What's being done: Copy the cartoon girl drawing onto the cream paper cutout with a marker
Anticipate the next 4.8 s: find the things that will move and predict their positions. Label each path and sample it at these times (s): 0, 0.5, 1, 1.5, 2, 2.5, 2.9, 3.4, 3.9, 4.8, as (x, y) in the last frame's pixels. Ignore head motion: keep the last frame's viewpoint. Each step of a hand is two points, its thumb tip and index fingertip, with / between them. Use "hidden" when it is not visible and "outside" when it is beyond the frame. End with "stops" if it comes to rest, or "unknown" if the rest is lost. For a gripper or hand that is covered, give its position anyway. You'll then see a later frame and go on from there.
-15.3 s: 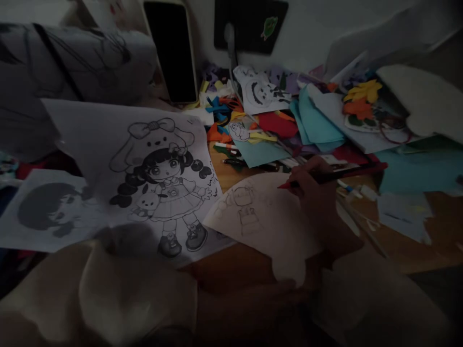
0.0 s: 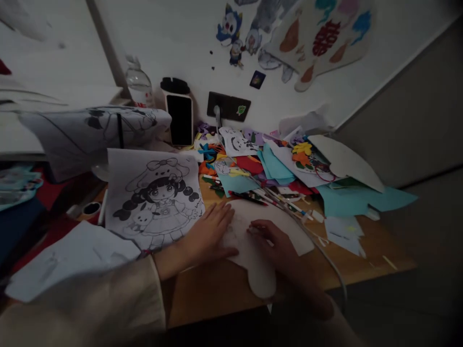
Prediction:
small white eraser: (251, 230) (246, 240) (245, 240) (244, 243) (239, 240) (238, 239) (239, 240) (253, 229) (266, 221) (238, 236)
right hand: (255, 233)/(251, 225) (252, 241)/(246, 238) (253, 244)/(244, 240) (250, 243)/(240, 239) (248, 243)/(238, 237) (247, 245)/(237, 238) (245, 244)/(236, 237) (256, 231)/(262, 232) (266, 227)/(275, 228) (243, 238)/(237, 235)

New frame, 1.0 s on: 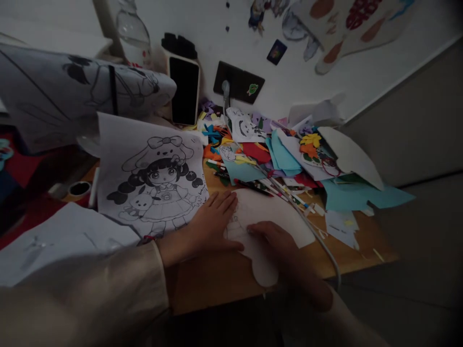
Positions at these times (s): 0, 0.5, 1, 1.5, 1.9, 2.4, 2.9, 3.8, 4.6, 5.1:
small white eraser: (250, 230) (250, 233) (244, 229) (244, 229) (245, 230) (260, 220) (275, 212) (244, 226) (282, 213) (262, 227)
right hand: (259, 234)/(249, 230) (256, 233)/(246, 229) (254, 233)/(244, 227) (253, 235)/(243, 227) (251, 234)/(242, 227) (263, 222)/(269, 223) (274, 218)/(283, 220) (248, 228)/(243, 225) (284, 217)/(288, 216) (295, 256)/(298, 249)

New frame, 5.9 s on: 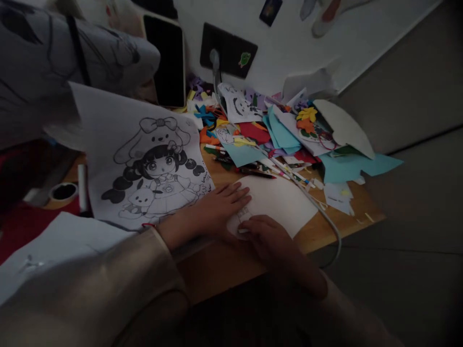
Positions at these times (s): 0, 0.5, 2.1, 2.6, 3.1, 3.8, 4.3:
small white eraser: (243, 231) (245, 234) (245, 228) hidden hidden (259, 210) (264, 223)
left hand: (241, 243)/(252, 198) (242, 243)/(253, 198) (243, 244)/(253, 198) (245, 217)/(253, 196) (247, 220)/(254, 196) (247, 240)/(254, 195) unknown

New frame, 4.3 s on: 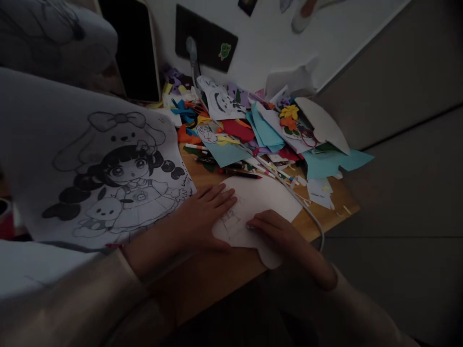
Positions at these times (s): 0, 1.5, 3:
right hand: (254, 228)/(243, 223) (242, 245)/(230, 241) (238, 238)/(228, 233)

